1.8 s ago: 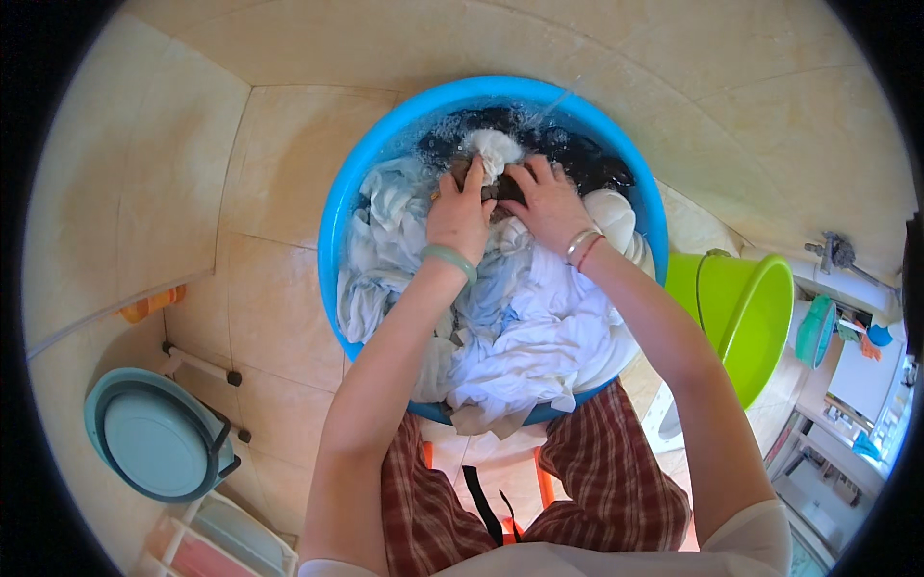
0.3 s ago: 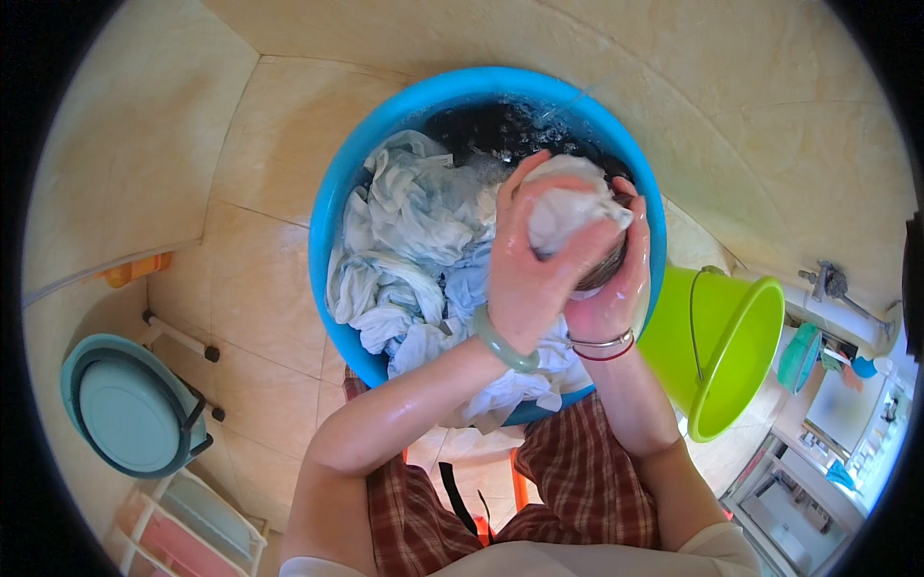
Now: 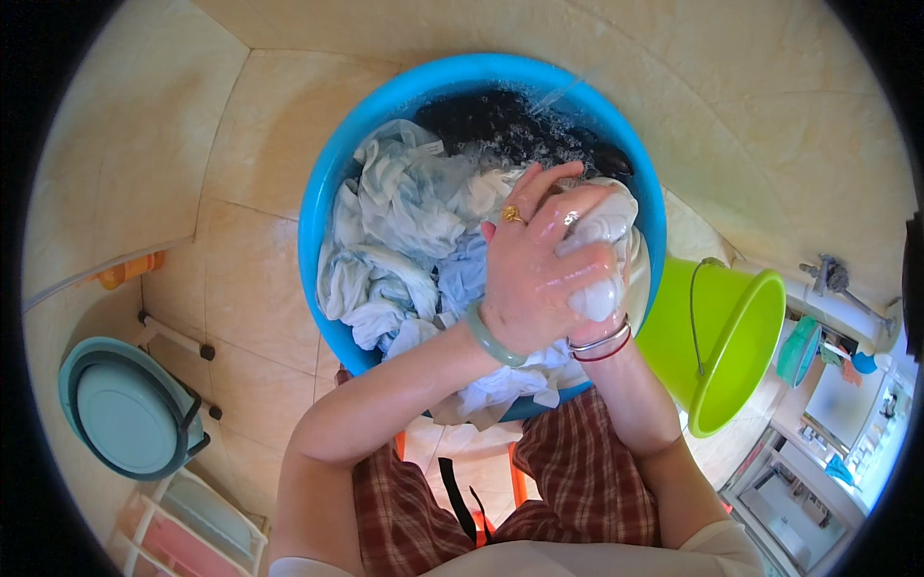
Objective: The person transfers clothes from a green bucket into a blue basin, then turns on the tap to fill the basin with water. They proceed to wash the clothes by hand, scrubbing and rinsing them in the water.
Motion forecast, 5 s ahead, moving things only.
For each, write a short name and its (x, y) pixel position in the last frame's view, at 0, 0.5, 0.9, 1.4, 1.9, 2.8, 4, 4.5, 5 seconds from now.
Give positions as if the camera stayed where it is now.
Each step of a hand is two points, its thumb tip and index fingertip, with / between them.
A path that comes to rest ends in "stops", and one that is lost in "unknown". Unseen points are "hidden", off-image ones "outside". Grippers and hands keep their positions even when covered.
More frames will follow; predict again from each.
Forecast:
brown and white garment: (596, 242) (572, 258) (564, 255) (555, 263) (591, 259) (788, 382) hidden hidden hidden
white garment: (517, 381) (517, 381) (517, 381) (517, 381) (517, 381) (517, 381) (517, 381) (541, 354) (644, 299)
left hand: (611, 263)/(605, 261) (611, 319)/(630, 311) (597, 313)/(612, 292) (572, 269)/(581, 232) (468, 161)/(463, 169) (837, 350)/(807, 359) (623, 34)/(624, 46) (496, 339)/(483, 303) (540, 114)/(554, 107)
right hand: (628, 213)/(587, 187) (605, 215)/(569, 192) (574, 202)/(545, 186) (583, 202)/(552, 197) (716, 271)/(715, 238) (822, 365)/(813, 344) unknown

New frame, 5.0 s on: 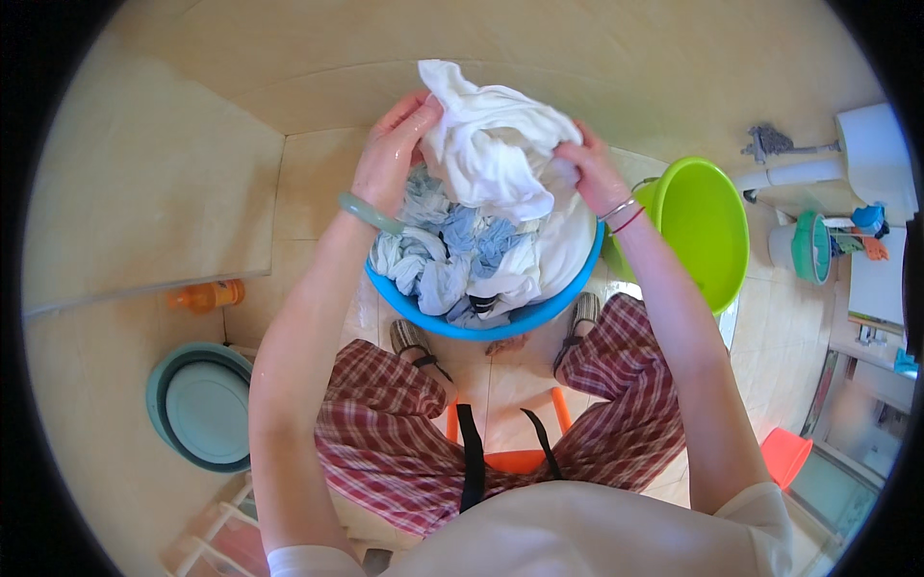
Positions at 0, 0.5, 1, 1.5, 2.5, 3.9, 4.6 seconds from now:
white garment: (494, 144) (456, 147) (472, 187) (469, 202) (481, 176) stops
left hand: (430, 106)/(443, 106) (458, 163)/(441, 132) (457, 193)/(460, 178) (461, 211)/(458, 194) (390, 216)/(377, 200) (371, 258)/(355, 262) (367, 262)/(352, 272)
right hand: (550, 148)/(547, 123) (481, 174)/(481, 140) (488, 196)/(488, 184) (473, 195)/(477, 184) (570, 210)/(588, 187) (580, 244)/(601, 237) (589, 251)/(611, 247)

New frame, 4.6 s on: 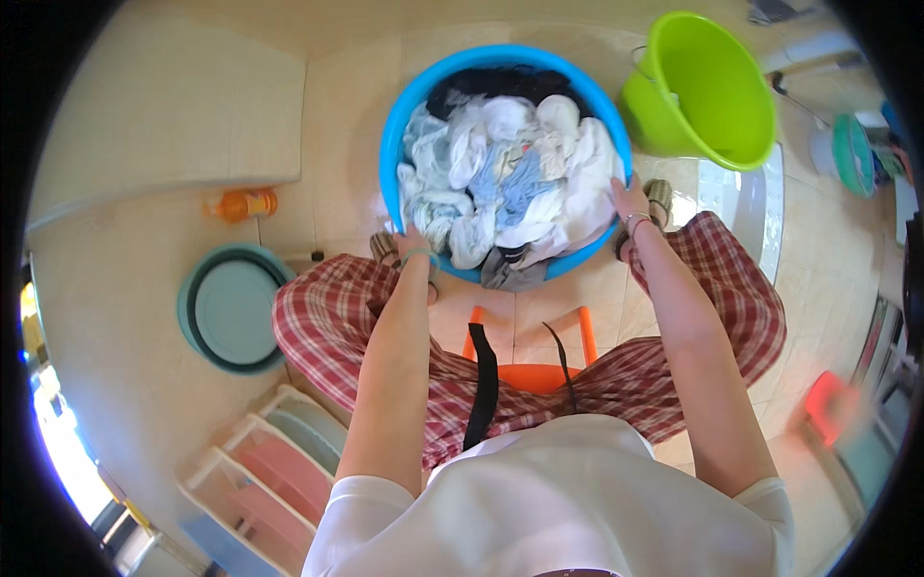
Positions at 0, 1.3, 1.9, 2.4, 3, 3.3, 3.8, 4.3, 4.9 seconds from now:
white garment: (488, 130) (488, 130) (488, 130) (488, 130) (488, 130) (503, 126) (485, 118) (482, 95) (508, 139)
light blue and cream printed garment: (513, 176) (530, 184) (581, 126) (496, 145) (508, 170) (509, 193) stops
left hand: (409, 222)/(399, 231) (493, 213)/(485, 198) (513, 176)/(484, 132) (463, 155)/(446, 129) (495, 176)/(500, 163) (484, 158)/(474, 148) (461, 103)/(461, 94) (396, 69)/(411, 64) (493, 153)/(488, 127)
right hand: (613, 178)/(638, 170) (549, 188)/(555, 184) (692, 78)/(623, 37) (526, 149)/(524, 119) (524, 188)/(523, 172) (506, 239)/(502, 223) (521, 150)/(509, 97) (538, 113)/(548, 80) (508, 145)/(509, 125)

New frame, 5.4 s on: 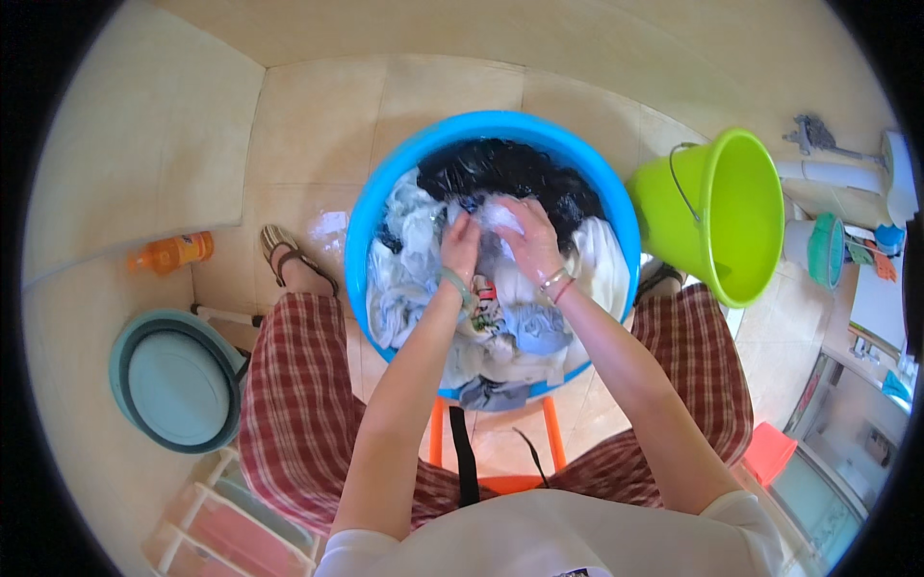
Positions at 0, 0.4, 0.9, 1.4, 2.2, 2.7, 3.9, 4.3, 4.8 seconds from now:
white garment: (492, 221) (511, 277) (520, 276) (511, 230) (491, 227) (541, 286) (537, 243) (522, 269) (506, 261)
left hand: (470, 222)/(468, 211) (482, 220)/(493, 197) (476, 228)/(513, 240) (480, 223)/(459, 206) (479, 220)/(473, 206) (488, 187)/(549, 203) (467, 211)/(471, 206) (498, 207)/(527, 204) (463, 206)/(497, 206)
right hand: (502, 231)/(497, 208) (462, 374)/(447, 352) (469, 292)/(486, 287) (546, 212)/(554, 194) (493, 242)/(488, 228) (455, 358)/(460, 335) (641, 231)/(612, 242) (567, 268)/(587, 231) (587, 262)/(583, 257)

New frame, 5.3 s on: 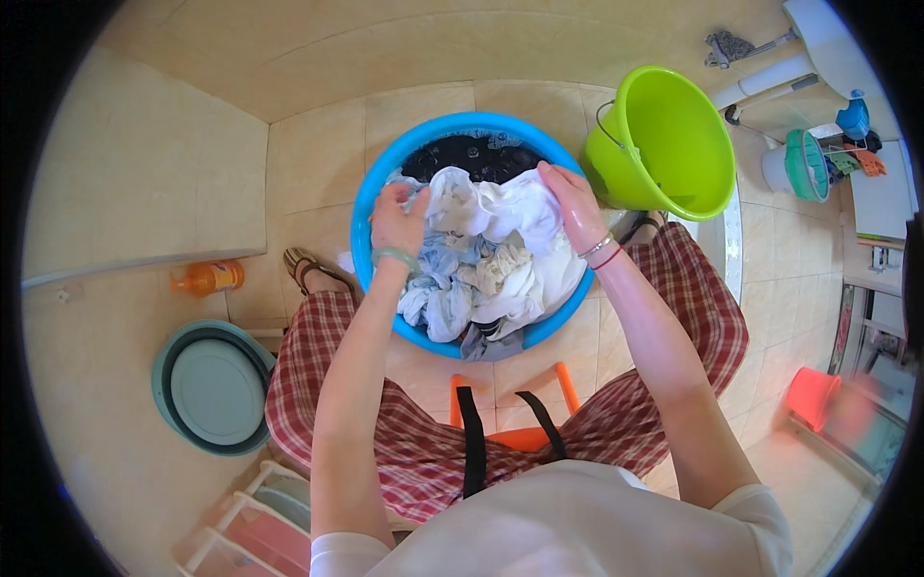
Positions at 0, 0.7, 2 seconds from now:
white garment: (495, 206) (503, 192) (470, 176)
left hand: (432, 195)/(410, 186) (466, 168)/(449, 166) (433, 182)/(434, 161)
right hand: (543, 166)/(532, 181) (560, 197)/(566, 188) (510, 186)/(503, 171)

